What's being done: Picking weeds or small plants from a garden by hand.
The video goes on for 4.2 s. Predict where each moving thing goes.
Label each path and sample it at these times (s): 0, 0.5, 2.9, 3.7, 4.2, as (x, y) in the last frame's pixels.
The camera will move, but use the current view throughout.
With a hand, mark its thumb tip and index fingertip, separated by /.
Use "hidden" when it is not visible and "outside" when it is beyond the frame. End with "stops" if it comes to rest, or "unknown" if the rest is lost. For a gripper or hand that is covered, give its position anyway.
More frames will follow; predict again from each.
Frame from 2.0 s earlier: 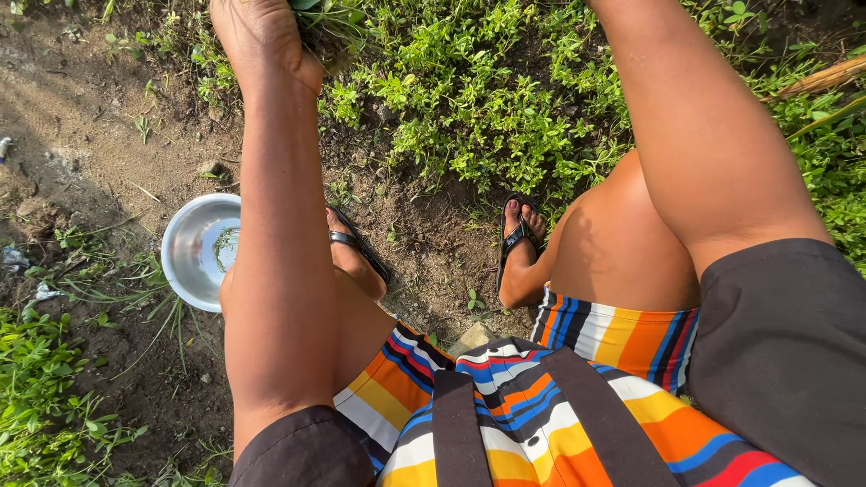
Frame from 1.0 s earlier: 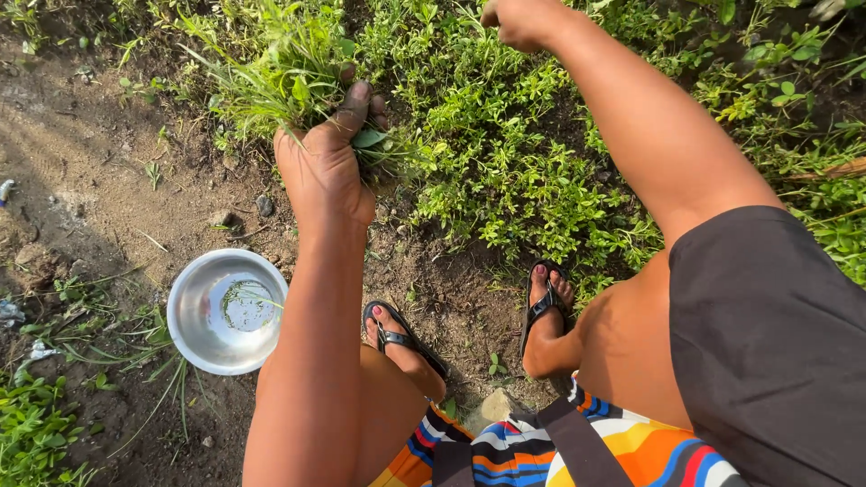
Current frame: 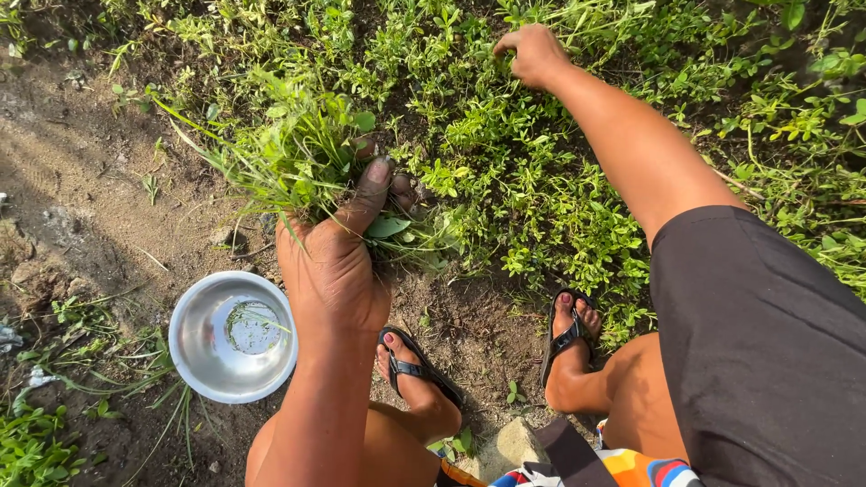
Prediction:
bunch of green weeds and grass: (322, 168) (330, 166) (283, 166) (299, 155) (295, 156)
left hand: (380, 175)/(357, 152) (389, 180)/(368, 158) (332, 161)/(316, 148) (363, 160)/(343, 137) (343, 158)/(327, 140)
right hand: (522, 62)/(500, 57) (528, 62)/(497, 64) (379, 99)/(364, 81) (356, 134)/(338, 113) unknown

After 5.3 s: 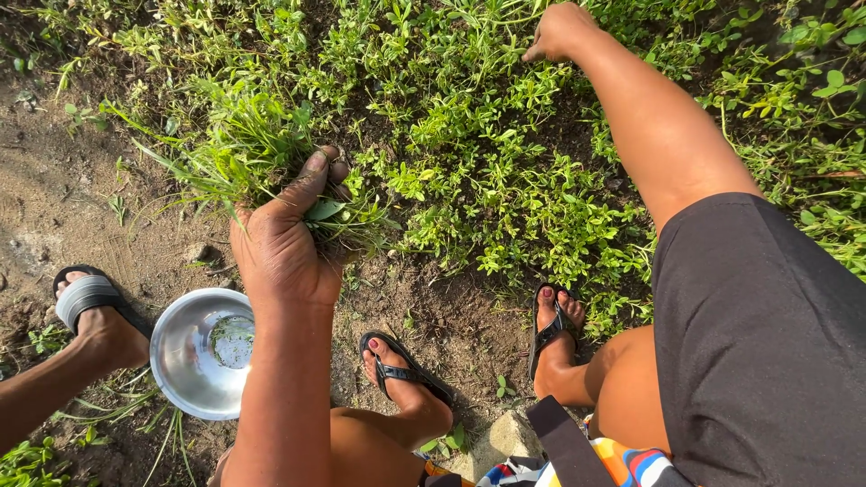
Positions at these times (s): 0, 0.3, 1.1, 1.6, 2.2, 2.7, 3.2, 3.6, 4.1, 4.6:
bunch of green weeds and grass: (271, 160) (269, 156) (264, 157) (256, 162) (272, 158) (293, 157) (266, 158) (269, 160) stops
left hand: (317, 161)/(303, 146) (318, 160)/(306, 143) (315, 163)/(308, 148) (308, 165)/(292, 146) (330, 171)/(300, 138) (346, 169)/(325, 144) (321, 164)/(293, 139) (322, 164)/(295, 138) stops
right hand: (523, 62)/(539, 51) (540, 62)/(558, 54) unknown

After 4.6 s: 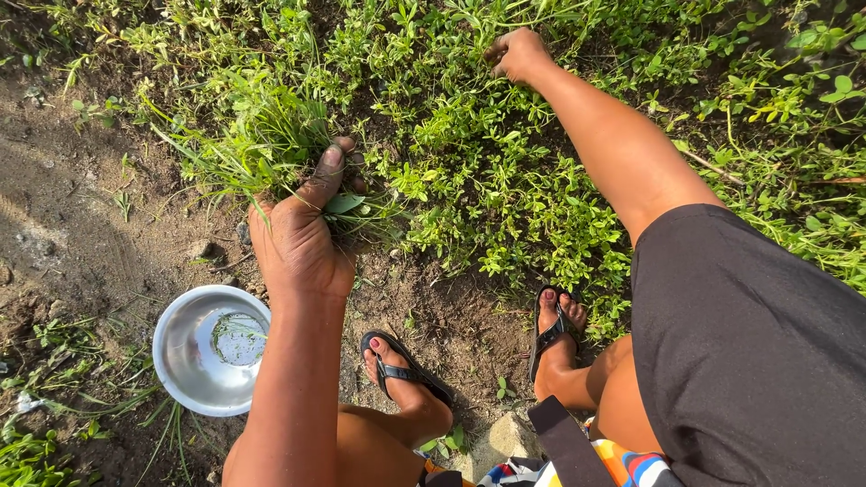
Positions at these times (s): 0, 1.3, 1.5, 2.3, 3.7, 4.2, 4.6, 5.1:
bunch of green weeds and grass: (284, 149) (283, 153) (280, 156) (299, 154) (298, 155) (279, 160) (282, 167) (254, 166)
left hand: (335, 156)/(311, 132) (335, 160)/(308, 136) (332, 161)/(304, 136) (363, 163)/(340, 134) (347, 169)/(326, 144) (335, 171)/(311, 145) (333, 176)/(313, 153) (299, 161)/(278, 144)

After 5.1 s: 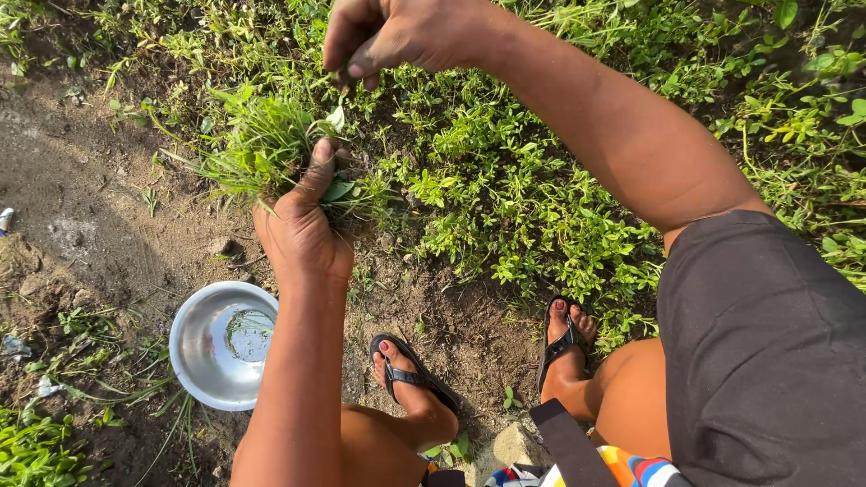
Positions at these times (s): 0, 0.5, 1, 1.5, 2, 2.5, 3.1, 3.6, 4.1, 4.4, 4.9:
bunch of green weeds and grass: (281, 154) (269, 158) (244, 172) (267, 184) (250, 200) (249, 205) (263, 204) (259, 203) (264, 202) (247, 199) (221, 184)
left hand: (323, 150)/(303, 135) (308, 145)/(290, 132) (283, 155)/(278, 144) (303, 175)/(294, 167) (285, 194)/(276, 185) (282, 195)/(275, 188) (297, 191)/(289, 184) (294, 190)/(288, 183) (296, 187)/(291, 180) (280, 187)/(275, 180) (258, 169)/(256, 155)
right hand: (354, 69)/(331, 59) (335, 139)/(312, 124) (403, 43)/(417, 35) (409, 66)/(391, 61) (409, 89)/(406, 79) (413, 87)/(399, 78) (404, 84)/(386, 83) (415, 92)/(388, 93) (401, 78)/(390, 97) (406, 65)/(403, 82) (350, 55)/(349, 51)

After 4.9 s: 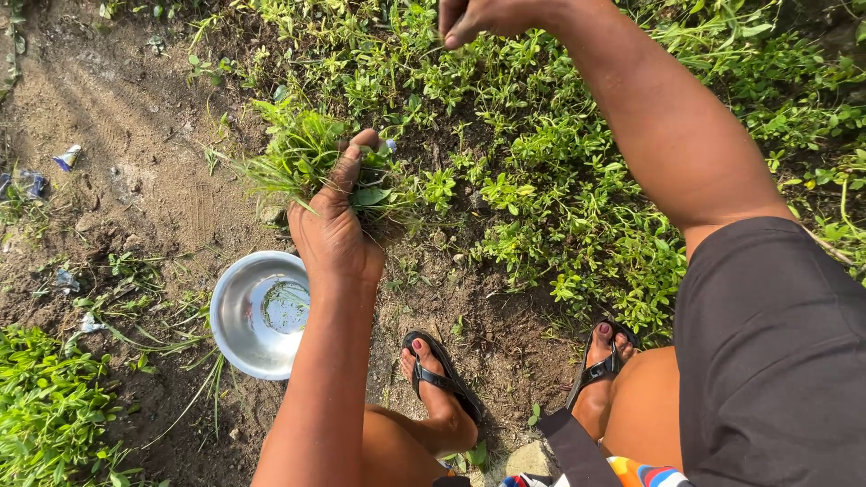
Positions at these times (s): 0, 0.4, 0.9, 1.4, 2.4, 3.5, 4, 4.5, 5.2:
bunch of green weeds and grass: (317, 160) (336, 152) (334, 163) (334, 171) (324, 170) (322, 163) (313, 165) (294, 156) (301, 154)
left hand: (356, 152)/(352, 136) (380, 154)/(359, 134) (383, 165)/(367, 151) (381, 171)/(368, 159) (367, 168)/(357, 155) (365, 163)/(353, 152) (353, 159)/(343, 149) (337, 150)/(326, 141) (355, 155)/(331, 143)
right hand: (446, 45)/(444, 40) (377, 140)/(368, 118) (449, 27)/(434, 24) (495, 78)/(477, 83) (478, 72)/(477, 62) (460, 48)/(460, 61) (460, 41)/(450, 57) (411, 98)/(410, 86) (378, 94)/(365, 79)

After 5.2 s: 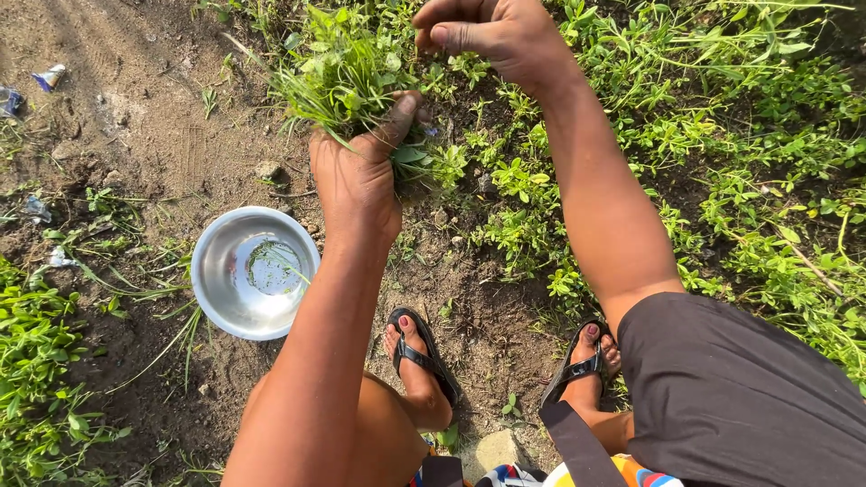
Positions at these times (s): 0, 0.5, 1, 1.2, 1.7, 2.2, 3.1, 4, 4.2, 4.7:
bunch of green weeds and grass: (355, 92) (350, 96) (352, 97) (353, 97) (359, 100) (342, 93) (342, 75) (357, 78) (392, 75) (409, 71)
left hand: (413, 103)/(387, 86) (410, 103)/(390, 87) (411, 105)/(396, 90) (412, 106)/(399, 93) (415, 111)/(401, 94) (398, 103)/(383, 90) (398, 77)/(365, 65) (438, 85)/(411, 66) (430, 79)/(420, 69) (463, 61)/(460, 55)
right hand: (436, 44)/(424, 25) (482, 86)/(474, 64) (472, 94)/(475, 60) (467, 85)/(470, 63) (464, 79)/(467, 66) (458, 80)/(465, 78) (479, 6)/(484, 9) (411, 73)/(408, 61) (473, 92)/(466, 77) (607, 164)/(582, 157)

